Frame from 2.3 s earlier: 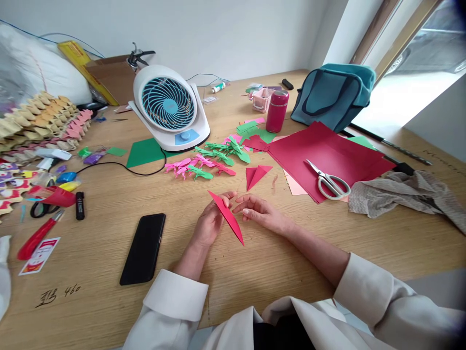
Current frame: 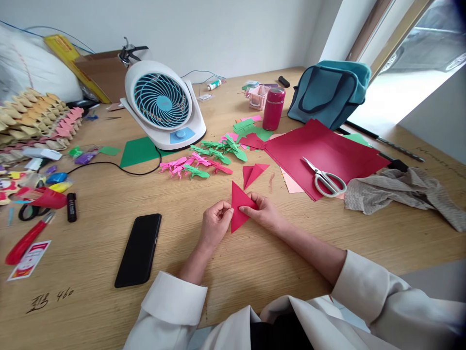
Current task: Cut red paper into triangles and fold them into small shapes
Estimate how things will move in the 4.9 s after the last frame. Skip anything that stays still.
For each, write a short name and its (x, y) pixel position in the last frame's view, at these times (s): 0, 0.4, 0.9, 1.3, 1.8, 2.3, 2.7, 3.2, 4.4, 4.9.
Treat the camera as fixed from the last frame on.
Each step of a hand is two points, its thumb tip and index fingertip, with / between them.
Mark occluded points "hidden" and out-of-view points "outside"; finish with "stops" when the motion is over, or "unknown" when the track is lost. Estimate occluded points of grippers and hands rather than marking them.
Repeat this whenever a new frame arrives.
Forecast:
red paper triangle: (240, 205) (240, 207) (240, 207) (239, 208) (241, 208) (237, 217) (238, 216) (240, 215) (242, 210) (233, 202)
left hand: (233, 210)/(231, 217) (233, 210)/(232, 216) (233, 211)/(232, 217) (233, 209)/(232, 215) (235, 208)/(235, 213) (235, 208)/(234, 211) (235, 206)/(234, 211) (240, 209)/(238, 207) (242, 211)/(240, 208) (234, 204)/(230, 199)
right hand: (238, 210)/(244, 206) (237, 212)/(242, 207) (238, 209)/(241, 207) (239, 209)/(239, 206) (241, 207)/(241, 204) (244, 209)/(238, 211) (247, 209)/(239, 214) (247, 207)/(241, 215) (250, 206)/(243, 198) (244, 203)/(244, 189)

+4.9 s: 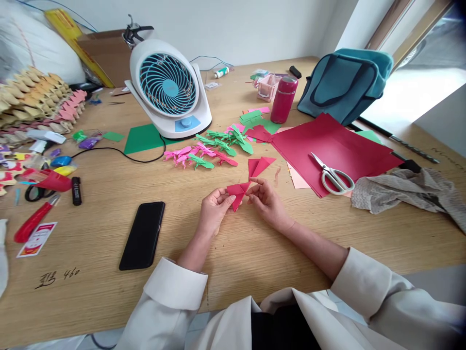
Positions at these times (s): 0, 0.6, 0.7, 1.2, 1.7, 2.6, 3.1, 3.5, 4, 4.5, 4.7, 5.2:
left hand: (239, 195)/(234, 191) (237, 195)/(231, 192) (237, 195)/(230, 193) (244, 200)/(236, 197) (243, 201)/(237, 198) (248, 202)/(244, 201) (250, 203)/(247, 200) (246, 200)/(243, 197) stops
right hand: (249, 195)/(250, 182) (241, 207)/(241, 213) (241, 206)/(243, 213) (246, 198)/(249, 204) (249, 198)/(251, 201) stops

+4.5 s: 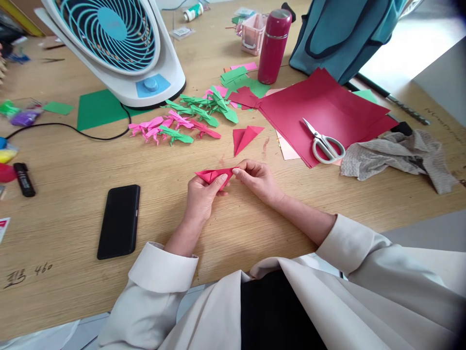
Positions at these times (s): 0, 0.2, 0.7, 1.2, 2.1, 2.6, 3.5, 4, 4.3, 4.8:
red paper triangle: (215, 175) (215, 175) (215, 176) (215, 176) (220, 170) (218, 171) (216, 165) stops
right hand: (232, 169)/(239, 178) (232, 169)/(239, 178) (231, 171)/(238, 177) (231, 172)/(239, 178) (233, 168)/(239, 174) (231, 172)/(238, 177) (227, 180)/(232, 182) (229, 175)/(236, 180) (228, 180)/(236, 182) (230, 176)/(234, 180)

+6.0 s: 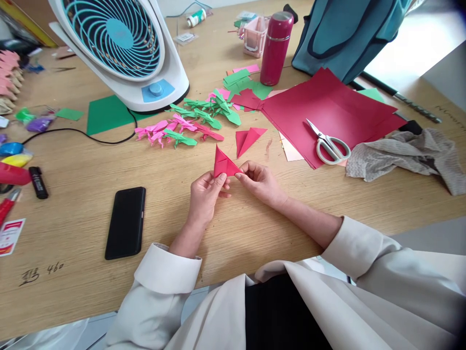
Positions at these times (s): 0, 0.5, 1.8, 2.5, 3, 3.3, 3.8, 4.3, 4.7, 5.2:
red paper triangle: (224, 164) (223, 165) (231, 168) (235, 168) (236, 169) (233, 171) (232, 170) (233, 172) stops
left hand: (228, 174)/(225, 176) (229, 175)/(224, 178) (229, 175)/(224, 179) (231, 177)/(227, 183) (231, 179)/(228, 181) (233, 182)/(228, 188) stops

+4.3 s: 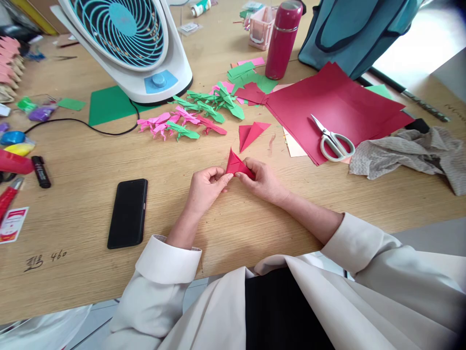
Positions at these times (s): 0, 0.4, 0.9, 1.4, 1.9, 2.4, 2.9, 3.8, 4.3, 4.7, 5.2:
right hand: (236, 174)/(249, 177) (236, 173)/(250, 177) (235, 176)/(248, 179) (235, 176)/(246, 179) (236, 178)/(244, 182) (237, 174)/(245, 179) (236, 173)/(247, 178) (235, 176)/(243, 180) (235, 176)/(242, 180) stops

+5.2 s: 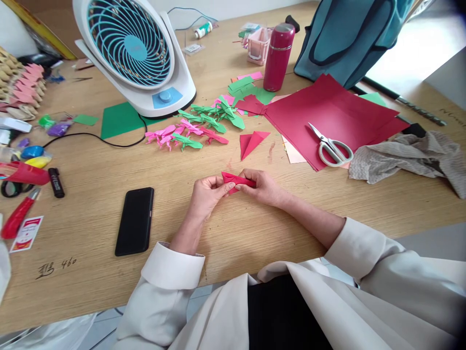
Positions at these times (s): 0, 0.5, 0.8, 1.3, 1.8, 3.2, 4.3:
red paper triangle: (234, 181) (234, 182) (235, 182) (235, 183) (237, 183) (237, 176) (245, 187)

